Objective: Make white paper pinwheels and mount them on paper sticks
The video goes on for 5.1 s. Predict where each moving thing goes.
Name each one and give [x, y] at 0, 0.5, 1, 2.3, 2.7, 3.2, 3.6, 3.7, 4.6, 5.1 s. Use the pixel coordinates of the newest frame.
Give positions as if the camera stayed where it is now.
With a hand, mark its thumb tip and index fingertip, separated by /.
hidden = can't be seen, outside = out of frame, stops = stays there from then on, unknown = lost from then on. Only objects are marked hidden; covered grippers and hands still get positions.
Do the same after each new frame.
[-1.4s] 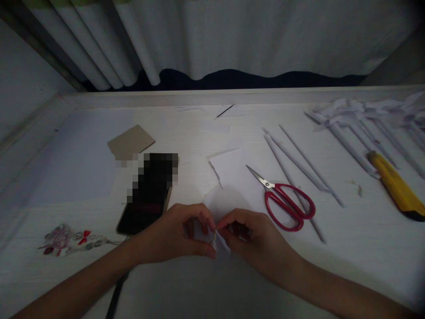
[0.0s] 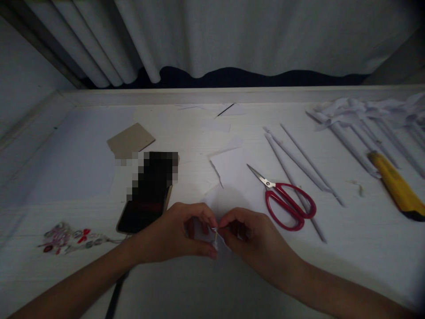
left hand: [216, 260]/[214, 232] [216, 256]/[215, 238] [217, 258]/[215, 239] [215, 257]/[216, 243] [215, 256]/[216, 246] [215, 255]/[216, 247] [216, 253]/[219, 246] [216, 250]/[217, 246] [216, 255]/[213, 236] [217, 248]/[213, 238]
right hand: [227, 233]/[217, 231] [226, 231]/[218, 230] [225, 231]/[217, 231] [225, 235]/[220, 234] [223, 235]/[220, 235] [224, 235]/[220, 235] [223, 234]/[220, 234] [223, 235]/[220, 236] [225, 237]/[218, 236] [224, 237]/[217, 240]

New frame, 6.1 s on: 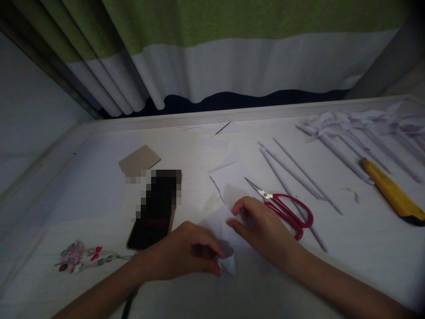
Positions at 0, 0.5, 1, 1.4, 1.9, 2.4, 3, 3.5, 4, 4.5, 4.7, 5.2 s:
partly folded white paper pinwheel: [227, 246] [227, 245] [227, 246] [225, 244] [221, 250] [222, 255] [224, 257] stops
left hand: [223, 278]/[228, 263] [222, 267]/[227, 256] [221, 267]/[225, 257] [220, 262]/[222, 251] [217, 264]/[225, 256] [217, 270]/[224, 264] [220, 275]/[225, 265] [221, 275]/[225, 263] [222, 274]/[224, 261] [223, 277]/[222, 254] [222, 276]/[220, 246] [222, 277]/[221, 251]
right hand: [235, 221]/[236, 216] [236, 227]/[227, 224] [238, 235]/[227, 231] [239, 248]/[228, 245] [242, 254]/[225, 253] [236, 256]/[228, 251] [229, 247]/[226, 249] [232, 251]/[223, 254] [232, 253]/[224, 255] [231, 258]/[222, 254] stops

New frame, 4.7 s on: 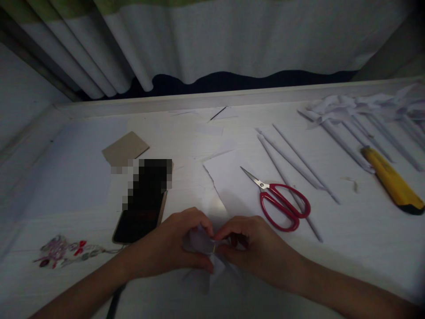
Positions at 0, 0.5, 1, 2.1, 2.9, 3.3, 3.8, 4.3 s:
partly folded white paper pinwheel: [213, 252] [213, 251] [214, 250] [216, 246] [209, 245] [207, 246] [208, 242] [209, 240]
left hand: [212, 269]/[211, 238] [212, 271]/[212, 244] [212, 265]/[210, 242] [212, 256]/[215, 242] [210, 230]/[214, 239] [210, 227]/[212, 233] [206, 228]/[208, 229] [207, 231]/[212, 219]
right hand: [223, 250]/[213, 245] [222, 250]/[214, 245] [220, 251]/[214, 243] [226, 246]/[219, 234] [215, 250]/[213, 238] [217, 256]/[211, 251] [215, 267]/[200, 259] [215, 269]/[205, 266]

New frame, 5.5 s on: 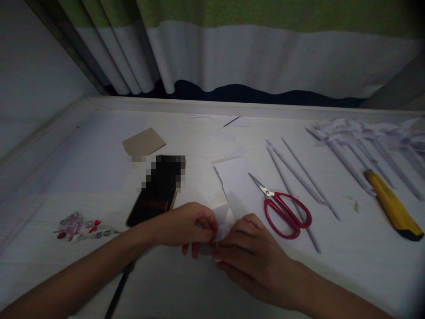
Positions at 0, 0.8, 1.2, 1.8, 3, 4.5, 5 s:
left hand: [212, 239]/[217, 243] [220, 236]/[220, 242] [220, 234]/[220, 239] [213, 240]/[217, 244] [219, 266]/[219, 241] [216, 261]/[218, 249] [218, 259]/[219, 251]
right hand: [223, 266]/[213, 258] [229, 252]/[218, 249] [229, 252]/[218, 248] [221, 250]/[215, 248] [225, 257]/[228, 228] [226, 252]/[219, 245] [229, 249]/[217, 244]

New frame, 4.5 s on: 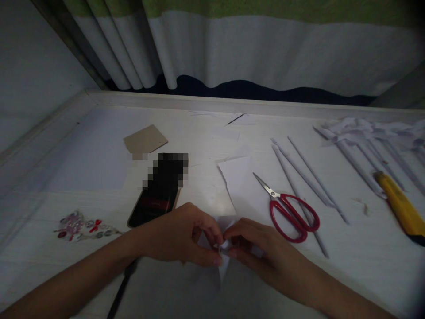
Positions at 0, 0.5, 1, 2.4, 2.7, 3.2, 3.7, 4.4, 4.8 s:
partly folded white paper pinwheel: [222, 248] [223, 248] [223, 244] [225, 237] [226, 234] [232, 228] [229, 238] [224, 243] [225, 252]
left hand: [221, 266]/[222, 253] [223, 264]/[224, 254] [224, 262]/[224, 242] [226, 259]/[224, 251] [224, 258]/[224, 246] [225, 245]/[224, 238] [232, 260]/[223, 236] [218, 210]/[219, 210] [209, 213]/[221, 216]
right hand: [231, 256]/[224, 249] [234, 253]/[222, 247] [233, 258]/[222, 245] [232, 248]/[228, 249] [236, 244]/[230, 246] [239, 245]/[239, 221] [233, 250]/[229, 240] [235, 262]/[228, 265] [246, 286]/[236, 289]

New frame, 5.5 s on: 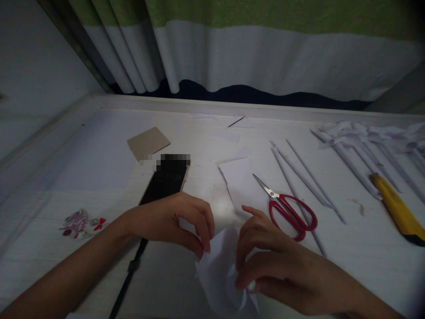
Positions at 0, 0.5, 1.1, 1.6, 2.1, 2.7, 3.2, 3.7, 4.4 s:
partly folded white paper pinwheel: [224, 271] [227, 279] [222, 282] [219, 293] [219, 294] [219, 292] [217, 292] [217, 293] [214, 288]
left hand: [203, 256]/[214, 260] [212, 254]/[216, 256] [218, 260]/[220, 261] [215, 272]/[223, 276] [216, 273]/[225, 278] [213, 270]/[225, 276] [212, 271]/[225, 279] [212, 271]/[223, 281] [211, 265]/[216, 276]
right hand: [252, 288]/[240, 293] [248, 299]/[230, 305] [250, 301]/[228, 293] [244, 302]/[232, 304] [240, 298]/[230, 301] [235, 301]/[224, 291] [234, 303]/[228, 292] [232, 302]/[226, 293] [226, 293]/[222, 287]

